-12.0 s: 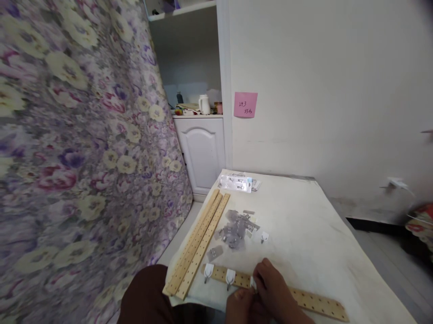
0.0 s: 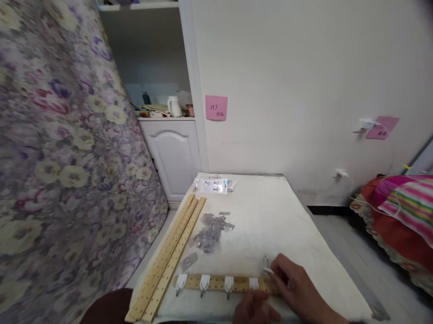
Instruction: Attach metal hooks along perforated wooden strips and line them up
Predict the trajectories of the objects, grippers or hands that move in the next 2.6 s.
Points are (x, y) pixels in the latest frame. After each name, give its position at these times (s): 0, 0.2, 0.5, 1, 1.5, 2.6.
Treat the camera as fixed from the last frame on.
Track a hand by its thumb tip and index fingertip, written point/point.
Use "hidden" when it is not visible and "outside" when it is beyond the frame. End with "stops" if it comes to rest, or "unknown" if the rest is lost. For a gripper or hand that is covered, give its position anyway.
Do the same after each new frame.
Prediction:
white hook with metal prong: (267, 268) (273, 290) (276, 293) (281, 301) (284, 313) (283, 291)
right hand: (274, 274)/(276, 280) (281, 301)/(281, 306) (287, 311)/(281, 310) (289, 286)/(283, 279) (283, 299)/(282, 296) (287, 286)/(287, 290)

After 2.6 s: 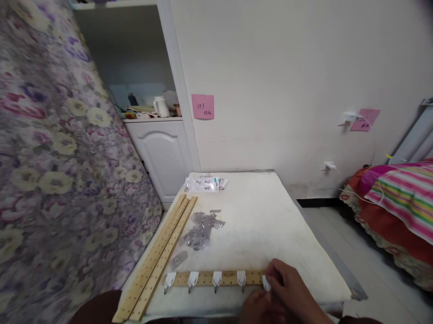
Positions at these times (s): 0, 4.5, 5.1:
white hook with metal prong: hidden (218, 218) (249, 233)
right hand: (271, 278)/(271, 282) (222, 221)/(220, 219) (250, 232)/(253, 235)

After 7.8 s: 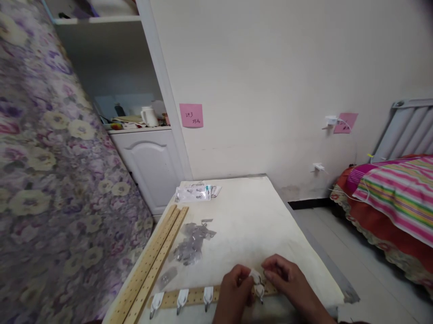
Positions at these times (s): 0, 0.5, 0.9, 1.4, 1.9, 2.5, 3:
white hook with metal prong: (254, 276) (278, 283) (284, 289) (283, 286) stops
left hand: (254, 276)/(254, 282) (274, 281)/(277, 287) (292, 298)/(294, 307) (290, 286)/(293, 302) (282, 282)/(290, 298) (283, 287)/(291, 297) (283, 288)/(293, 299)
right hand: (266, 274)/(265, 272) (277, 275)/(282, 281) (283, 282)/(287, 284) (286, 278)/(286, 281) (285, 276)/(285, 281) (283, 273)/(284, 278) (281, 277)/(282, 280)

